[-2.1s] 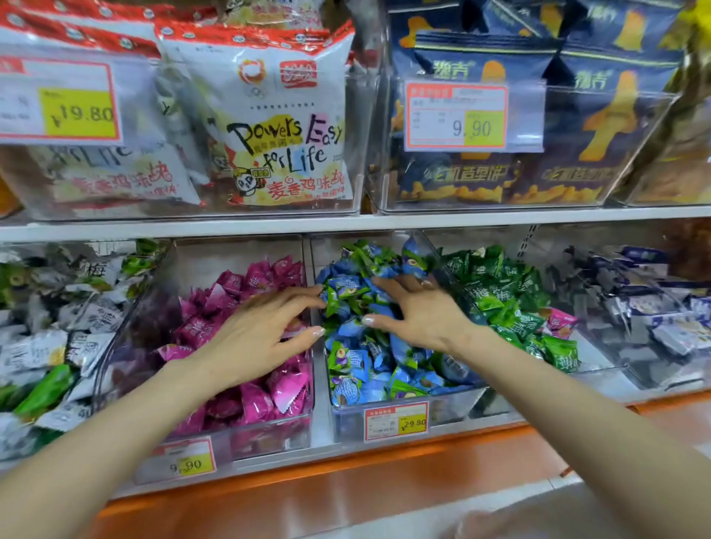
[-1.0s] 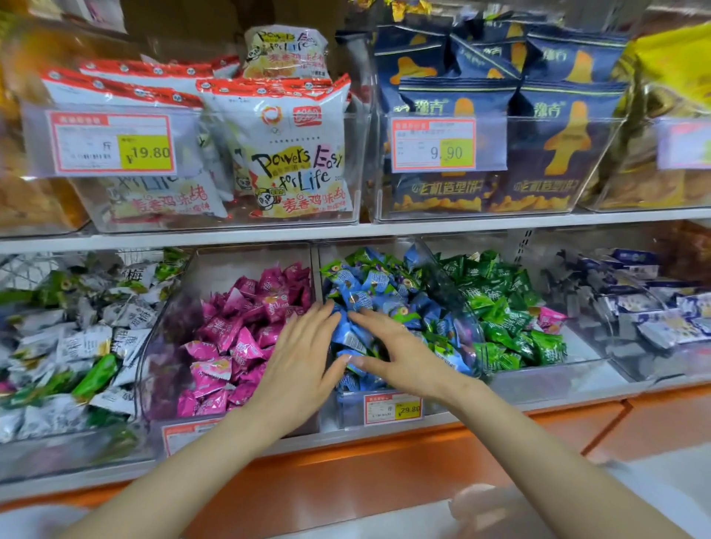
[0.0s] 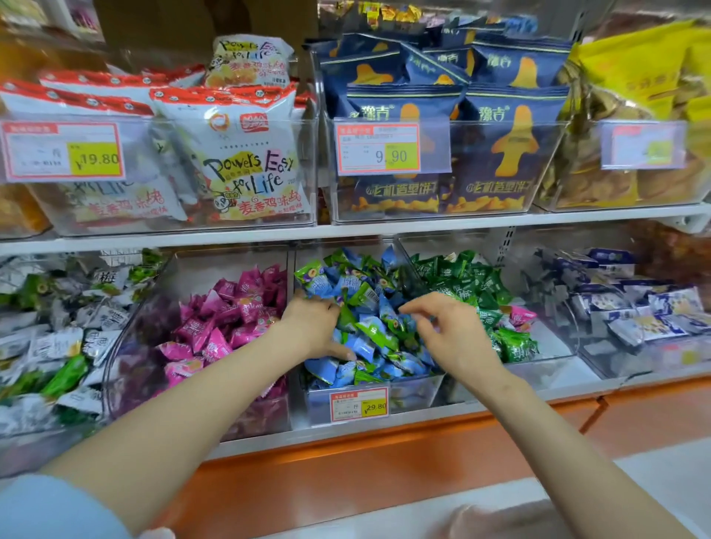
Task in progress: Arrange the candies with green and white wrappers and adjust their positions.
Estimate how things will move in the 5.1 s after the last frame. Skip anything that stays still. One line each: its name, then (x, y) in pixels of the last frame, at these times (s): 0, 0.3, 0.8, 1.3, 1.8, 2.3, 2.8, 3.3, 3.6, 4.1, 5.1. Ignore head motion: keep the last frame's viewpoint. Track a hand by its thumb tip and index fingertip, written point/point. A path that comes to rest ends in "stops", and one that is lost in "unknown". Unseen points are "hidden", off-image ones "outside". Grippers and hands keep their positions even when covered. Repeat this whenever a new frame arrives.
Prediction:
left hand: (357, 354)/(336, 304) (385, 307)/(377, 287) (393, 353)/(403, 316) (415, 335)/(406, 294) (399, 354)/(397, 326) (416, 329)/(400, 327) (398, 345)/(390, 306) (388, 345)/(381, 306) (402, 334)/(389, 315) (405, 347)/(398, 334) (394, 339)/(392, 293)
right hand: (414, 311)/(399, 307) (433, 307)/(422, 296) (437, 329)/(431, 320) (428, 326)/(424, 316) (434, 327)/(428, 319) (429, 326)/(423, 318) (431, 325)/(414, 311) (435, 325)/(418, 312) (431, 323)/(415, 312) (428, 327)/(422, 314) (507, 311)/(503, 303)

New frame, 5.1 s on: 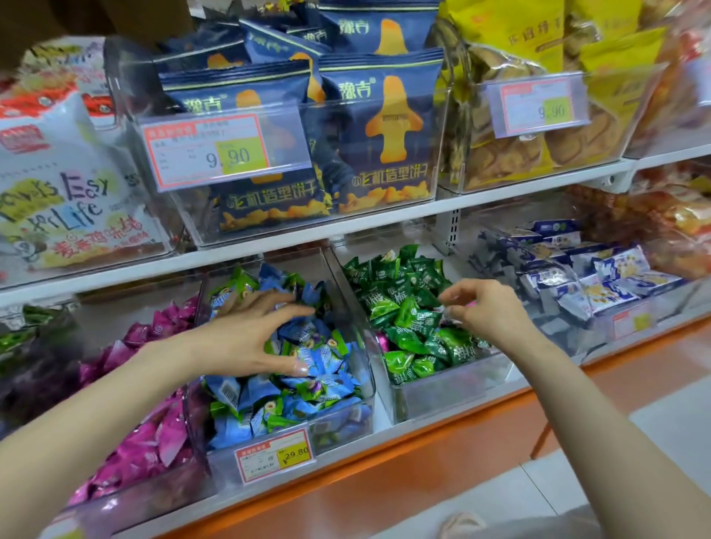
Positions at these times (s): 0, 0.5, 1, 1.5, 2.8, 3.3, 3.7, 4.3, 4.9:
pink wrapped candy: (465, 309) (465, 309) (465, 309) (460, 287) (400, 272) (320, 316) (106, 332) hidden hidden
pink wrapped candy: hidden hidden hidden (428, 320) (397, 286) (318, 345) (120, 352) hidden hidden
pink wrapped candy: hidden hidden hidden hidden (426, 324) (370, 291) (132, 308) hidden hidden
left hand: (304, 372)/(315, 309) (369, 323)/(361, 289) (416, 313)/(422, 298) (453, 300)/(450, 264) (413, 301)/(402, 281) (339, 371)/(321, 341) (130, 350)/(84, 307) (334, 307)/(341, 296) (389, 315)/(390, 276)
right hand: (445, 307)/(439, 300) (489, 287)/(477, 278) (471, 306)/(468, 299) (468, 282)/(471, 283) (445, 324)/(436, 315) (389, 285)/(392, 284) (167, 331)/(172, 308) (378, 284)/(363, 282) (399, 346)/(407, 322)

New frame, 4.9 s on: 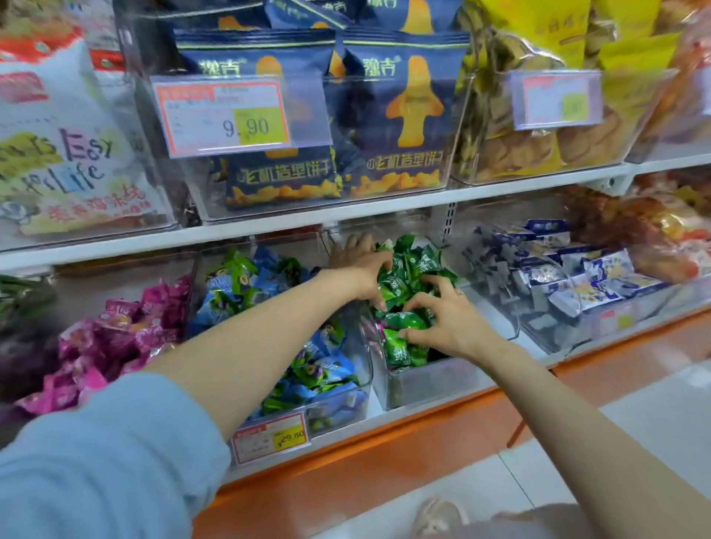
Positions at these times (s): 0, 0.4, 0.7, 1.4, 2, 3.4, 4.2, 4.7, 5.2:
green and white wrapped candy: hidden hidden hidden hidden (439, 269) (407, 245) (339, 259) (128, 396) outside
green and white wrapped candy: hidden hidden hidden hidden hidden (412, 268) (345, 283) (118, 429) outside
green and white wrapped candy: hidden (391, 321) (391, 321) (391, 321) (391, 321) (391, 321) (403, 305) (216, 366) outside
green wrapped candy: hidden (454, 297) (455, 265) hidden hidden hidden hidden hidden hidden
left hand: (387, 304)/(388, 265) (382, 291)/(389, 261) (385, 286)/(388, 254) (410, 301)/(423, 258) (422, 285)/(419, 236) (426, 249)/(415, 240) (356, 283)/(338, 247) (149, 441)/(137, 377) outside
right hand: (396, 335)/(404, 312) (440, 304)/(449, 286) (437, 267)/(447, 253) (460, 280)/(449, 274) (450, 268)/(453, 264) (416, 283)/(424, 260) (409, 301)/(418, 303) (222, 364)/(225, 358) outside

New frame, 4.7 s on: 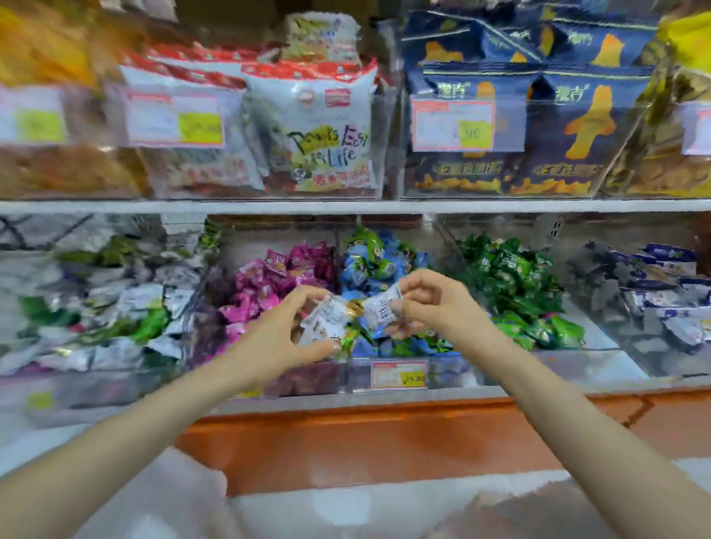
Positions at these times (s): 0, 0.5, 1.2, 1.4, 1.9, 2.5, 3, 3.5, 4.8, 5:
green and white wrapped candy: (330, 312) (26, 246) hidden hidden hidden hidden hidden hidden hidden hidden
green and white wrapped candy: (322, 332) (33, 263) hidden hidden hidden hidden hidden hidden hidden hidden
green and white wrapped candy: (380, 308) (101, 258) hidden hidden hidden hidden hidden hidden hidden hidden
pink wrapped candy: hidden hidden hidden hidden (491, 315) (538, 272) (526, 271) (527, 274) (535, 261) (532, 262)
pink wrapped candy: hidden hidden hidden hidden hidden (560, 317) (560, 317) hidden (525, 245) (525, 246)
left hand: (340, 345)/(336, 301) (58, 262)/(16, 233) (297, 295)/(302, 278) (419, 292)/(423, 279) (489, 283)/(486, 276) (536, 281)/(532, 266) (528, 272)/(523, 257) (530, 277)/(525, 259) (542, 270)/(531, 255) (540, 268)/(533, 255)
right hand: (393, 305)/(399, 300) (111, 247)/(131, 239) (351, 286)/(341, 281) (456, 288)/(446, 285) (493, 314)/(492, 304) (573, 287)/(572, 276) (578, 305)/(559, 302) (577, 306)/(571, 315) (564, 290)/(566, 262) (549, 311)/(547, 296)

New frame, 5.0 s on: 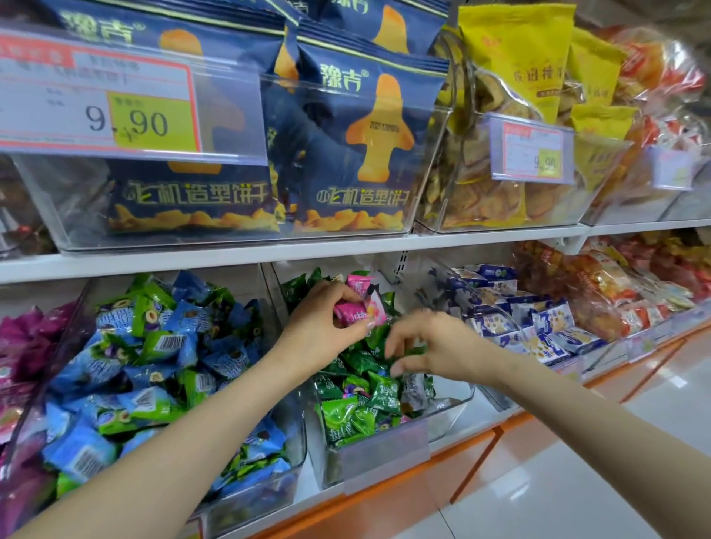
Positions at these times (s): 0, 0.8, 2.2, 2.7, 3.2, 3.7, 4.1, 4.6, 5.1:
pink wrapped candy: (360, 311) (359, 310) (308, 395) outside hidden hidden hidden hidden hidden
pink wrapped candy: (359, 286) (359, 284) (315, 352) outside hidden hidden hidden hidden hidden
pink wrapped candy: hidden hidden (365, 351) outside hidden hidden hidden hidden hidden
pink wrapped candy: hidden hidden hidden hidden hidden hidden (374, 406) (370, 407) (370, 361)
left hand: (371, 316)/(363, 299) (372, 315)/(361, 299) (334, 420)/(314, 396) outside (59, 474)/(83, 442) (336, 369)/(329, 343) (329, 376)/(328, 349) (327, 379)/(329, 350) (383, 378)/(373, 328)
right hand: (387, 370)/(386, 348) (411, 406)/(388, 401) (358, 372)/(359, 331) outside (294, 365)/(281, 355) (325, 441)/(324, 386) (392, 386)/(390, 352) (382, 431)/(375, 394) (378, 353)/(386, 353)

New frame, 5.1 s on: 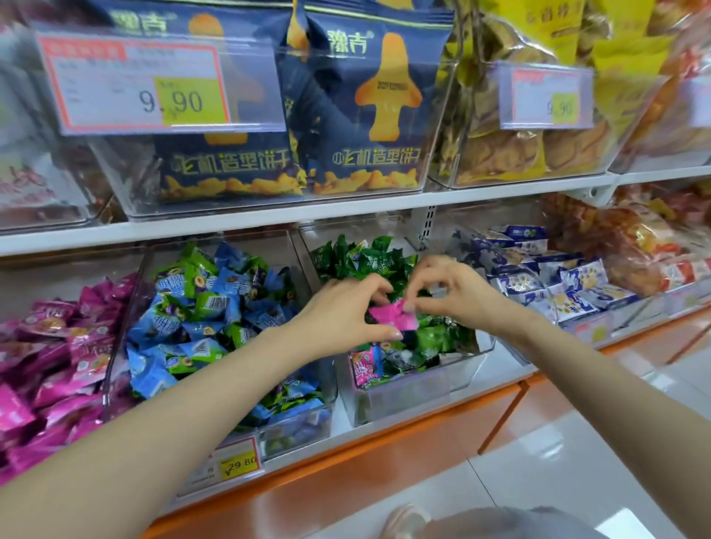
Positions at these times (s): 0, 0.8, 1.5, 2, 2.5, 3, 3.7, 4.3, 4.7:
pink wrapped candy: (393, 317) (355, 273) (294, 294) (77, 340) hidden hidden hidden hidden hidden
pink wrapped candy: (363, 367) (363, 365) (276, 324) (56, 362) hidden hidden hidden hidden hidden
blue and green wrapped candy: hidden hidden (370, 367) (370, 367) (379, 337) (375, 301) (352, 294) (256, 305) hidden
blue and green wrapped candy: hidden hidden hidden hidden hidden hidden hidden (401, 340) (365, 278)
left hand: (404, 330)/(395, 286) (369, 287)/(358, 266) (310, 345)/(282, 323) (70, 364)/(60, 327) (185, 316)/(177, 273) (379, 301)/(368, 293) (365, 302)/(357, 268) (273, 315)/(275, 280) (225, 289)/(219, 253)
right hand: (400, 309)/(407, 308) (360, 370)/(349, 343) (390, 313)/(385, 297) (382, 351)/(371, 335) (398, 328)/(400, 327) (394, 316)/(395, 302) (383, 288)/(383, 287) (402, 329)/(397, 322) (378, 277)/(382, 278)

